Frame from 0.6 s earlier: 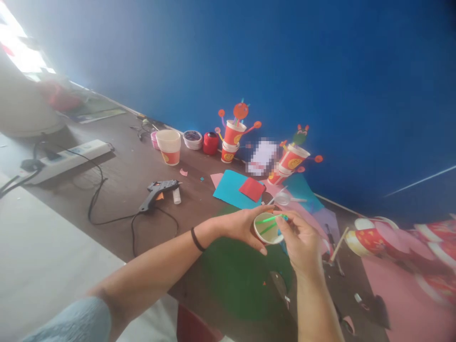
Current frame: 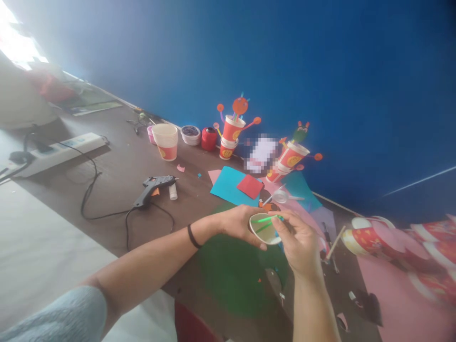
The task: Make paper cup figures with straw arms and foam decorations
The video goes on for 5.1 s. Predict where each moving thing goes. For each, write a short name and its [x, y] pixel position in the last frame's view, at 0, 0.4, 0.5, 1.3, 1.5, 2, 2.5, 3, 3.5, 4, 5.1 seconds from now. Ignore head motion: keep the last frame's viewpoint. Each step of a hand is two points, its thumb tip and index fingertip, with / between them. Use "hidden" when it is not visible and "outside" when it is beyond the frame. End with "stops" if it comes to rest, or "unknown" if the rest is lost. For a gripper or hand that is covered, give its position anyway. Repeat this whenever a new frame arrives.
red and white paper cup: [266, 229] [264, 229] [263, 228] [264, 225] [264, 226] [261, 216] [259, 220] [249, 230] [251, 225] [251, 204] [296, 215]
bundle of green and blue straws: [268, 221] [267, 221] [266, 220] [269, 210] [268, 209] [267, 199] [266, 201] [256, 211] [257, 211] [246, 186] [257, 224]
left hand: [266, 254]/[275, 224] [265, 255]/[280, 219] [264, 252]/[279, 216] [274, 235]/[275, 218] [274, 229]/[273, 217] [271, 215]/[272, 206] [267, 213]/[271, 206] [262, 202]/[262, 204] [262, 202]/[260, 203] [248, 179]/[248, 179] [262, 203]/[259, 208]
right hand: [274, 219]/[270, 214] [275, 223]/[268, 217] [274, 222]/[267, 216] [274, 207]/[267, 205] [272, 203]/[265, 202] [284, 204]/[281, 190] [268, 220]/[266, 203] [260, 225]/[257, 210] [268, 221]/[265, 224] [241, 235]/[265, 207] [288, 214]/[311, 211]

